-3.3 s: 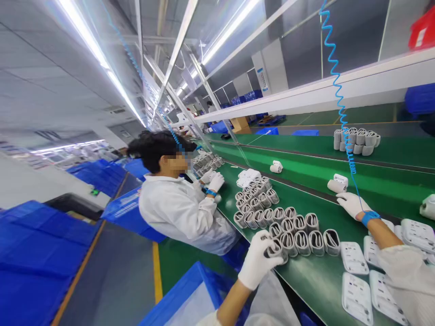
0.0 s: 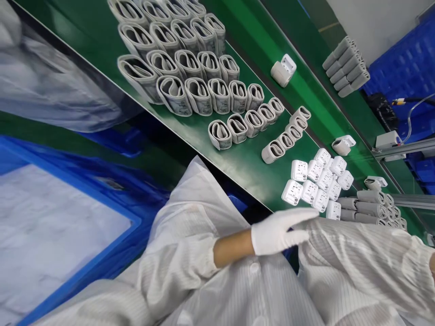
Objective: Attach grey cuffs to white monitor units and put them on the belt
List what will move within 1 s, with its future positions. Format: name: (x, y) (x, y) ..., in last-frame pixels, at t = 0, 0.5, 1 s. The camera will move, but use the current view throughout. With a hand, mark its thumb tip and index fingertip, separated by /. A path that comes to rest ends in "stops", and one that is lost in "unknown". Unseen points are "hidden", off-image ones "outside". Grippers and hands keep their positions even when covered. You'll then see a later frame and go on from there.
left hand: (309, 234)/(320, 213) (303, 242)/(321, 228) (349, 226)/(328, 205)

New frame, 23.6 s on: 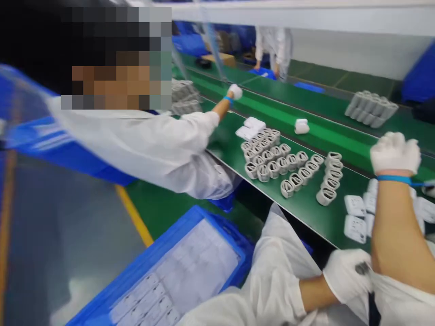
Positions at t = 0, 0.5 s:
left hand: (384, 280)/(377, 272) (365, 280)/(366, 277)
right hand: (415, 150)/(416, 143) (393, 149)/(379, 144)

